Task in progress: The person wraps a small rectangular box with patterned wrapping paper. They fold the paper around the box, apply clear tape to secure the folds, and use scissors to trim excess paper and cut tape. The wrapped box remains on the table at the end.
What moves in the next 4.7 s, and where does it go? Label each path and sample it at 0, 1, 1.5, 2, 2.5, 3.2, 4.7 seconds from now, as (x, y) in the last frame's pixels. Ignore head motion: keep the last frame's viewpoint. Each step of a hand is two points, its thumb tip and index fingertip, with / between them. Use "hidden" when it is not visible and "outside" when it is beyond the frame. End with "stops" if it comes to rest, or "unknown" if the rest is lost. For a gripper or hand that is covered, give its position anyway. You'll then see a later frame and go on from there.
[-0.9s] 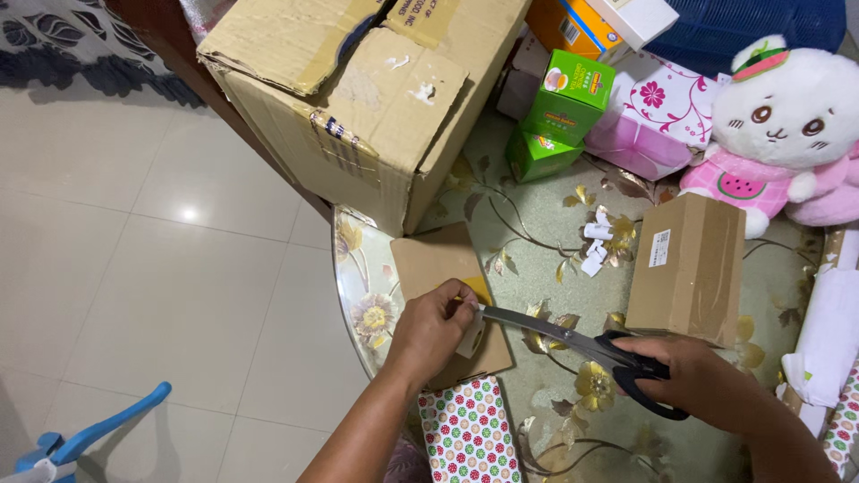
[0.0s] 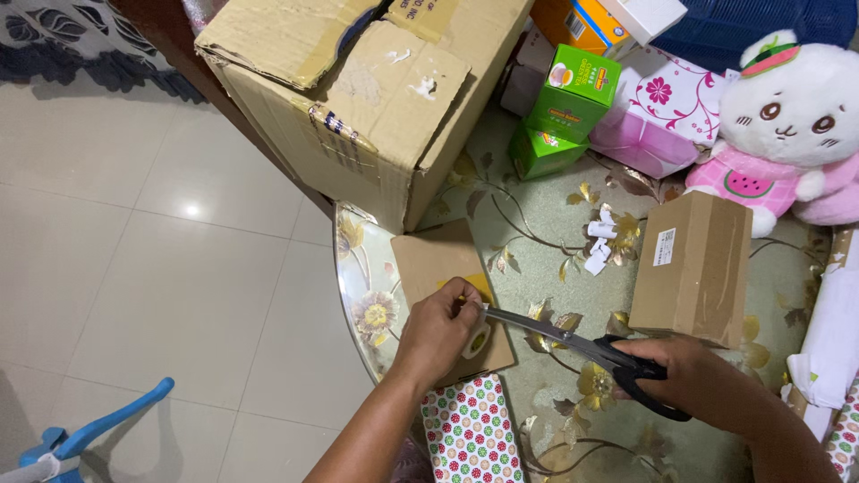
black-handled scissors: (592, 349) (604, 355) (560, 319) stops
small roll of tape: (476, 337) (477, 332) (482, 344) (487, 355) (475, 337) (459, 313) (459, 313)
box wrapped in dotted patterned paper: (471, 431) (471, 431) (471, 431) (471, 431) (471, 431) (473, 441) (539, 222)
left hand: (477, 298)/(477, 308) (474, 305)/(476, 303) (476, 319)/(476, 290) (489, 332)/(483, 300) (484, 323)/(467, 275) (449, 428)/(430, 394) (509, 257)/(529, 227)
right hand: (623, 385)/(601, 354) (634, 422)/(639, 364) (575, 366)/(590, 330) (505, 352)/(501, 346) (525, 333)/(521, 325) (500, 405)/(504, 372) (593, 227)/(591, 227)

